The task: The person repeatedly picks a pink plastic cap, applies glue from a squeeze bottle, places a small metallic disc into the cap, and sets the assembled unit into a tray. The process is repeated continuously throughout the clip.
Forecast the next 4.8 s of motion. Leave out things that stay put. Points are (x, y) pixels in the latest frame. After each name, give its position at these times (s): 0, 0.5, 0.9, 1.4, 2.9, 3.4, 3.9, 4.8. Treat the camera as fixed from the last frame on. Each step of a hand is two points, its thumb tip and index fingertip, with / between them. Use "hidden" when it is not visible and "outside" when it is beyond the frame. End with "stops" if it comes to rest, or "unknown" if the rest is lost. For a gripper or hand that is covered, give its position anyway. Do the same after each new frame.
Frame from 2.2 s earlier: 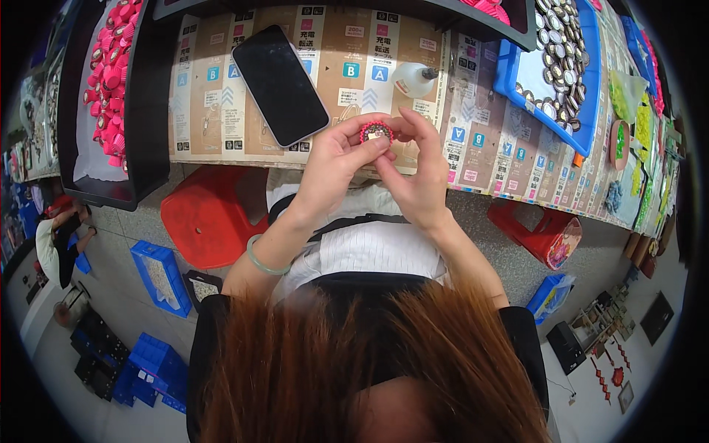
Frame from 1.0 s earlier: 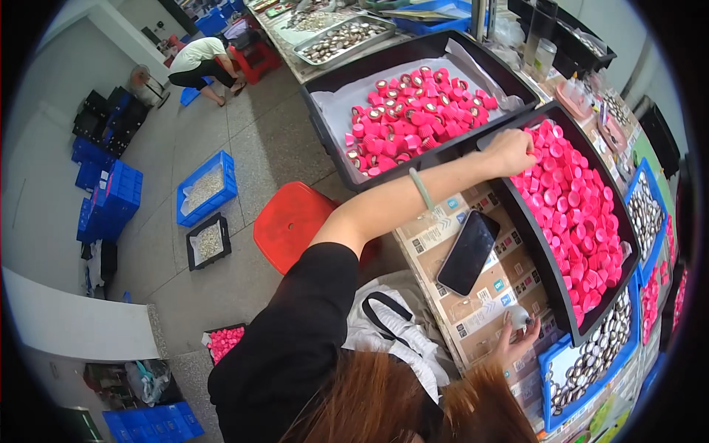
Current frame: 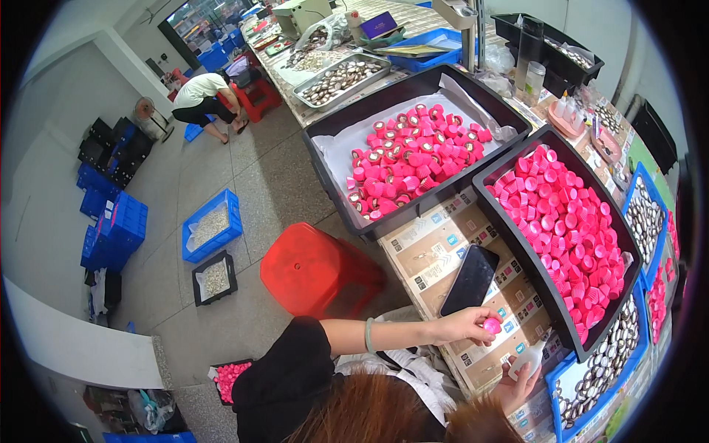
white glue squeeze bottle: (528, 361) (528, 362) (528, 361) (527, 361) (527, 364) (529, 365) (524, 368) (519, 387)
right hand: (530, 364)/(534, 353) (529, 366)/(533, 358) (530, 366)/(534, 357) (529, 365)/(534, 357) (526, 368)/(536, 357) (529, 370)/(537, 360) (522, 374)/(532, 365) (490, 398)/(527, 394)

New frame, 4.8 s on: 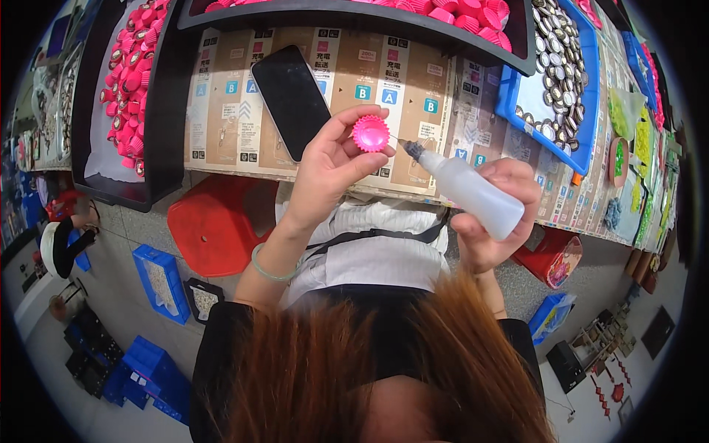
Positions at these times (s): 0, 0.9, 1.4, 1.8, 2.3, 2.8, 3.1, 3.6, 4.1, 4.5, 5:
pink plastic cap: (370, 134) (377, 142) (371, 137) (349, 128) (336, 122) (352, 118) (370, 114) (364, 107) (366, 125) (361, 142) (377, 148)
white glue squeeze bottle: (471, 193) (449, 182) (444, 189) (453, 118) (429, 108) stops
small metallic disc: hidden hidden hidden hidden hidden hidden hidden hidden (430, 143) (422, 145) (409, 151)
left hand: (383, 158)/(377, 110) (392, 165)/(384, 117) (379, 158)/(373, 117) (363, 134)/(350, 112) (355, 130)/(341, 106) (358, 129)/(350, 102) (381, 131)/(373, 99) (369, 120)/(369, 91) (347, 123)/(361, 104) (340, 137)/(361, 128) (354, 139)/(379, 134)
right hand: (441, 230)/(495, 181) (415, 204)/(463, 173) (408, 208)/(461, 181) (442, 130)/(470, 112) (442, 132)/(466, 114) (536, 85)/(537, 69) (527, 80)/(531, 61) (546, 83)/(548, 69) (420, 145)/(435, 138) (434, 161)/(447, 143) (411, 168)/(417, 154)

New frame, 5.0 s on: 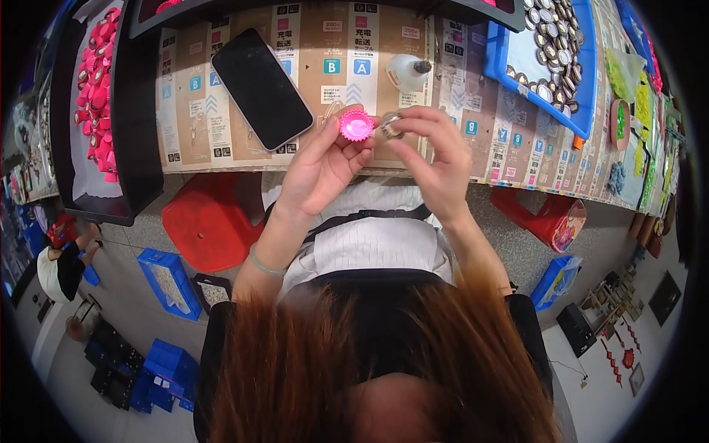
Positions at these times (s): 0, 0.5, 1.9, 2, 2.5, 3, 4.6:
pink plastic cap: (356, 125) (367, 135) (373, 131) (378, 126) (387, 127) (384, 130) (145, 84)
small metallic disc: (390, 125) (372, 136) (374, 130) (379, 125) (386, 126) hidden hidden
left hand: (329, 118)/(357, 110) (343, 125)/(371, 116) (381, 130)/(393, 120) (383, 126)/(395, 117) (385, 121)/(399, 108) (385, 128)/(396, 112) (167, 89)/(153, 77)
right hand: (394, 144)/(399, 128) (377, 155)/(380, 139) (382, 148)/(389, 102) (384, 142)/(394, 99) (388, 138)/(395, 101) (383, 146)/(382, 113) (389, 145)/(405, 108)

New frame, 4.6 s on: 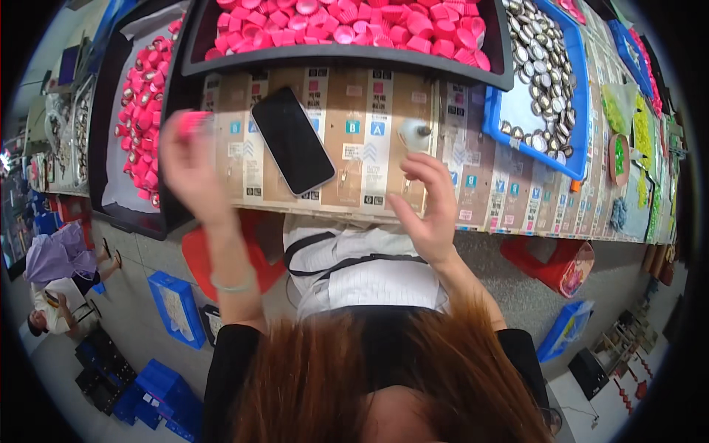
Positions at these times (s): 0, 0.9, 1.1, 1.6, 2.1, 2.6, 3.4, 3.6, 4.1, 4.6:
white glue squeeze bottle: (415, 133) (420, 138) (437, 152) (434, 170) (421, 198) (418, 198) (438, 140) (410, 130) stops
pink plastic cap: hidden outside (340, 116) (346, 154) (361, 167) (362, 169) (333, 156) (322, 162) (368, 170) (370, 175)
left hand: (213, 132)/(201, 119) (299, 8)/outside (346, 122)/(351, 96) (358, 176)/(346, 135) (368, 185)/(361, 148) (369, 189)/(363, 148) (342, 166)/(324, 150) (345, 178)/(312, 145) (366, 190)/(372, 146) (360, 187)/(377, 154)
right hand: (394, 196)/(407, 165) (411, 150)/(421, 125) (431, 155)/(427, 128) (431, 185)/(451, 156) (398, 219)/(439, 190) (392, 217)/(432, 191) (428, 154)/(451, 134) (404, 143)/(420, 121) (537, 100)/(536, 88) (445, 181)/(442, 170)

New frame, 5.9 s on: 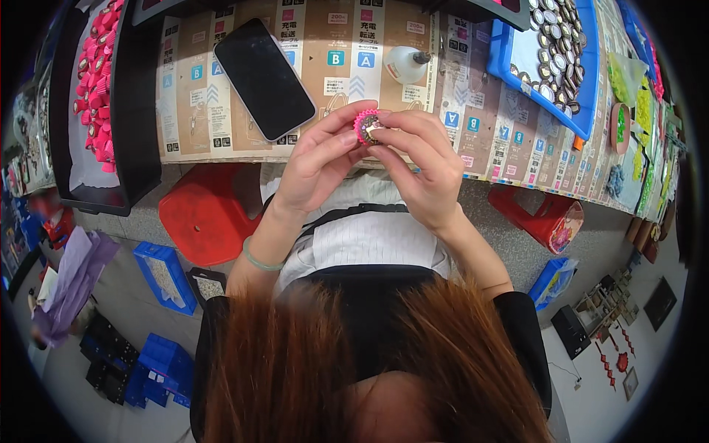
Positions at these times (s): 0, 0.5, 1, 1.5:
left hand: (348, 132)/(371, 103) (350, 131)/(369, 101) (370, 133)/(379, 108) (369, 134)/(378, 103)
right hand: (380, 149)/(381, 131) (376, 147)/(373, 130) (373, 148)/(388, 108) (373, 147)/(402, 100)

